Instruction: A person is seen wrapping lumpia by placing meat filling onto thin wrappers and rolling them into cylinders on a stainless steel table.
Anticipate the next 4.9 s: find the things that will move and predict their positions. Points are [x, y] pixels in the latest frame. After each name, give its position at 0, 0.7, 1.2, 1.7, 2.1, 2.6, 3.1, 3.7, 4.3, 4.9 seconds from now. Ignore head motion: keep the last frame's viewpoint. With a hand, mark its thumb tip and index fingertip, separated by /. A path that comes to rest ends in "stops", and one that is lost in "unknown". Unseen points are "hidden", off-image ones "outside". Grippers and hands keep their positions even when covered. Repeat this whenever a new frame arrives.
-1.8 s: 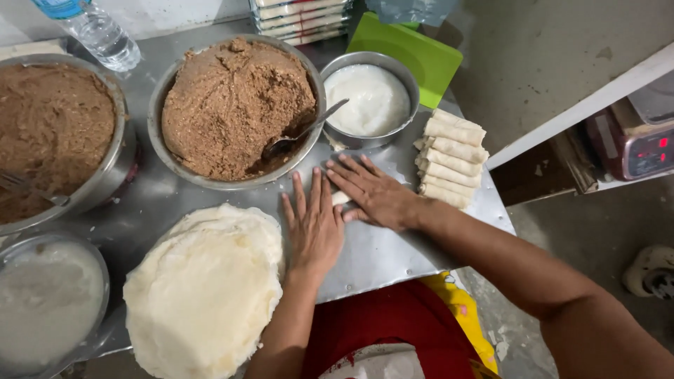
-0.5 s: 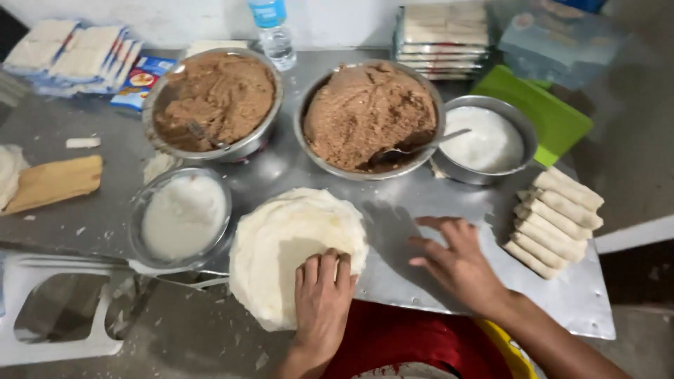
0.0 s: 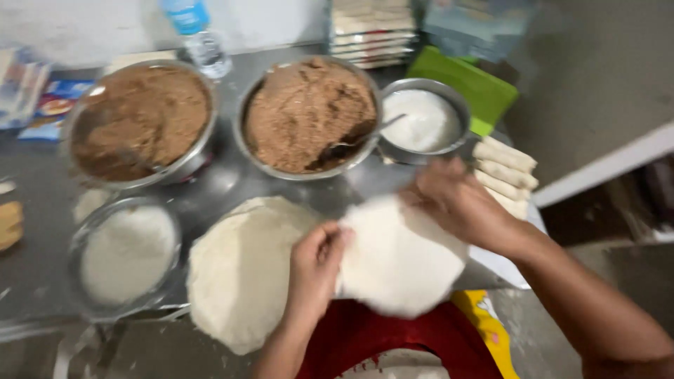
lumpia wrapper: [400, 256] [405, 218] [406, 219] [409, 264] [399, 211] [412, 233] [403, 252] [401, 258] [397, 250] [401, 279]
left hand: [347, 235]/[350, 235] [371, 245]/[367, 235] [381, 254]/[378, 243] [381, 245]/[379, 231] [369, 234]/[368, 231] [377, 257]/[376, 257] [381, 264]/[370, 273] [377, 265]/[377, 243] [352, 251]/[358, 249] [383, 245]/[386, 241]
right hand: [415, 201]/[421, 207] [397, 260]/[394, 257] [386, 258]/[387, 237] [423, 229]/[419, 200] [424, 242]/[418, 231] [390, 260]/[395, 242] [403, 244]/[401, 246] [389, 253]/[388, 241] [409, 226]/[409, 225] [395, 247]/[395, 234]

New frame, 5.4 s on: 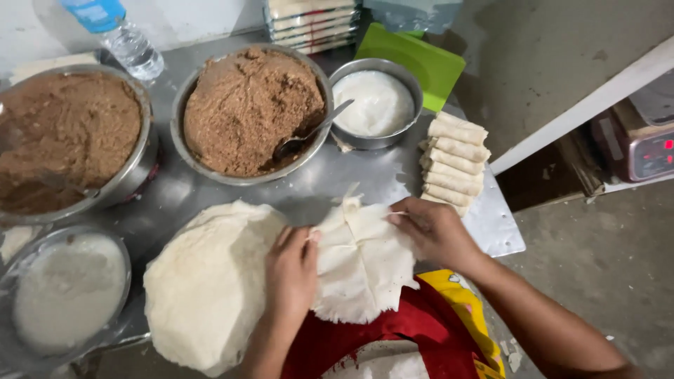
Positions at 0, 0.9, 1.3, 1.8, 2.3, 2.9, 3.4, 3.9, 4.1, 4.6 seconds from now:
metal spoon: [311, 133] [311, 133] [311, 133] [311, 133] [311, 133] [311, 133] [284, 144] [280, 163] [323, 181] [394, 213]
lumpia wrapper: [374, 258] [424, 217] [380, 248] [349, 232] [349, 232] [349, 232] [349, 232] [349, 232] [349, 232] [351, 224]
lumpia wrapper: [335, 258] [229, 274] [219, 283] stops
left hand: [315, 242]/[316, 234] [196, 271]/[162, 259] [341, 239]/[337, 233] [361, 295]/[353, 268] [350, 298]/[345, 277] [348, 300]/[344, 285] [244, 265]/[225, 244] [238, 263]/[219, 246] [277, 266]/[257, 242] [374, 261]/[348, 215]
right hand: [389, 222]/[387, 219] [416, 195]/[423, 211] [388, 212]/[381, 200] [367, 141]/[366, 115] [354, 229]/[324, 190] [333, 216]/[324, 183] [308, 130]/[311, 138] [318, 147]/[293, 152] [348, 163]/[335, 165] [405, 204]/[417, 199]

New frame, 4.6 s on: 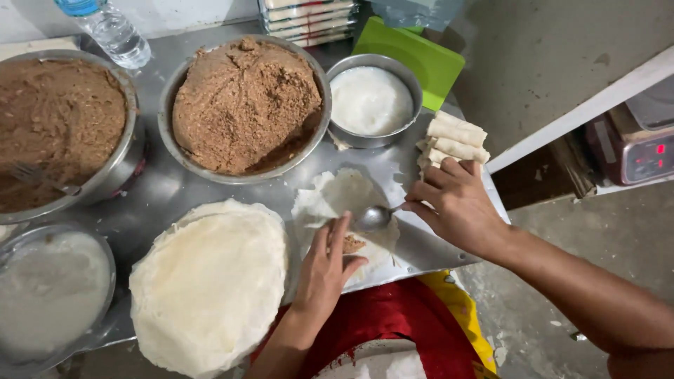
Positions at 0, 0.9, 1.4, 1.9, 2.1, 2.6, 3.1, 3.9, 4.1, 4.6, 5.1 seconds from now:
metal spoon: [390, 213] [318, 143] [318, 120] stops
lumpia wrapper: [345, 223] [347, 213] [338, 200] [340, 210] [340, 209] [366, 242] [358, 232] [356, 222] [355, 223] [356, 218] [349, 202]
left hand: [369, 262]/[343, 214] [316, 241]/[325, 227] [333, 232]/[339, 222] [316, 264]/[318, 238] [320, 242]/[322, 238] [314, 285]/[327, 269] [352, 283]/[358, 257] [342, 246]/[352, 239] [346, 243]/[341, 230] [347, 222]/[342, 220] [334, 217]/[338, 191]
right hand: [402, 204]/[414, 200] [361, 150]/[346, 142] [343, 230]/[345, 220] [374, 238]/[360, 222] [371, 217]/[371, 214] [411, 264]/[409, 241] [384, 267]/[369, 254] [378, 249]/[367, 234] [369, 232]/[362, 221] [361, 214]/[359, 213] [347, 234]/[344, 180]

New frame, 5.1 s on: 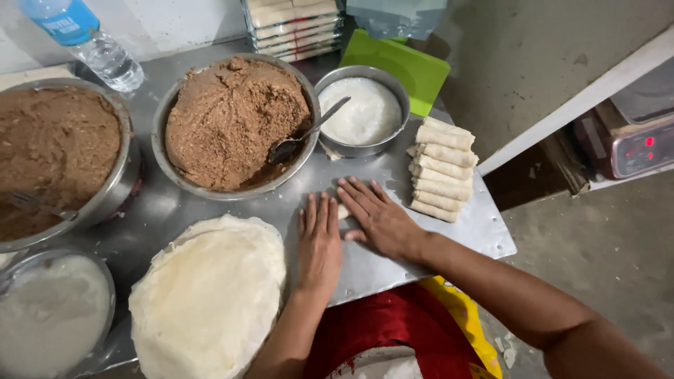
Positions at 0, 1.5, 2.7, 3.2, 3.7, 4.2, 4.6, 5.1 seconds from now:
green plastic tray: [400, 67] [392, 250] [400, 271] stops
lumpia wrapper: [343, 212] [335, 218] [356, 246] stops
rolled lumpia: hidden hidden [440, 189] [356, 273] stops
rolled lumpia: hidden hidden hidden hidden [443, 146] [369, 288] [363, 285] [363, 285]
rolled lumpia: hidden hidden hidden hidden hidden hidden [444, 175] [374, 301]
left hand: [330, 227]/[333, 201] [333, 238]/[328, 207] [347, 272]/[346, 244] [316, 272]/[311, 230] [350, 282]/[342, 241] [357, 297]/[340, 242] [360, 297]/[340, 240] [367, 314]/[339, 236]
right hand: [343, 243]/[338, 190] [430, 223]/[412, 213] [457, 199]/[459, 178] [382, 276]/[374, 269] [456, 144]/[456, 137] [385, 293]/[374, 273] [454, 180]/[461, 173] [379, 306]/[372, 292]

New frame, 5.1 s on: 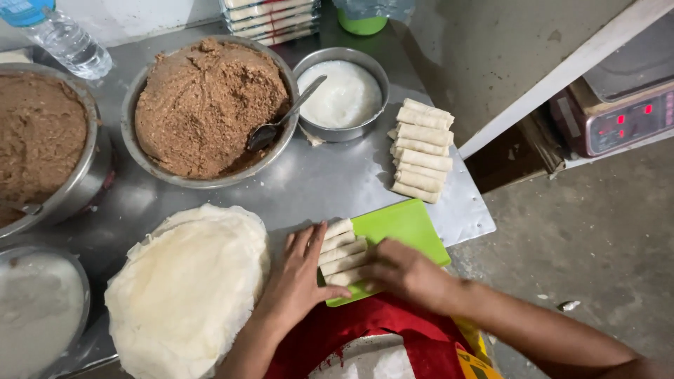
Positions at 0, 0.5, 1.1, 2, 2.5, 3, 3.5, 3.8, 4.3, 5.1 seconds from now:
green plastic tray: [383, 252] [383, 252] [383, 252] [368, 260] [360, 259] [359, 258] [351, 258] [351, 241] stops
rolled lumpia: hidden [394, 207] [333, 288] stops
rolled lumpia: hidden hidden hidden hidden [404, 188] [354, 224] stops
rolled lumpia: hidden hidden hidden hidden hidden [410, 193] [362, 245] [360, 223] stops
rolled lumpia: hidden hidden hidden hidden hidden hidden [418, 182] [416, 180] [365, 248] [361, 227]
left hand: [352, 296]/[321, 221] [345, 283]/[322, 226] [298, 281]/[279, 231] [381, 300]/[340, 223] [366, 306]/[322, 228] [372, 286]/[330, 214] [347, 239]/[345, 218] [353, 258]/[345, 218] [350, 251]/[341, 208] [353, 232]/[339, 196]
right hand: [362, 288]/[355, 274] [431, 217]/[424, 214] [390, 238]/[382, 186] [371, 226]/[366, 213] [428, 188]/[428, 180] [420, 199]/[420, 181] [370, 252]/[367, 248] [423, 196]/[429, 176] [384, 255]/[381, 251] [401, 240]/[402, 233]

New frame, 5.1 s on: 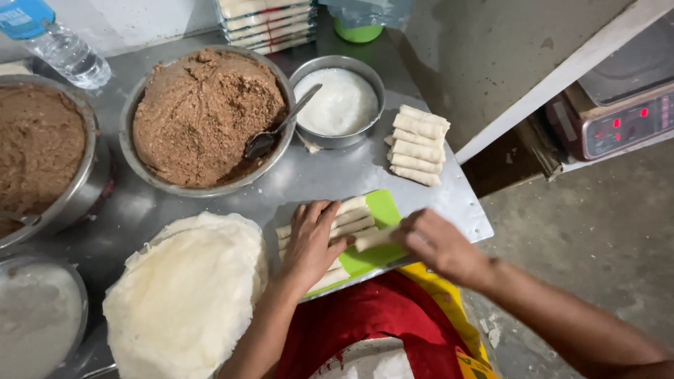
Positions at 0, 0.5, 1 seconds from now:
rolled lumpia: [377, 239] [363, 244] [363, 244]
rolled lumpia: hidden [415, 126] [384, 246]
left hand: [352, 240]/[337, 203] [360, 261]/[342, 204] [357, 253]/[342, 203]
right hand: [399, 248]/[400, 240] [429, 141]/[431, 136] [402, 240]/[399, 234]

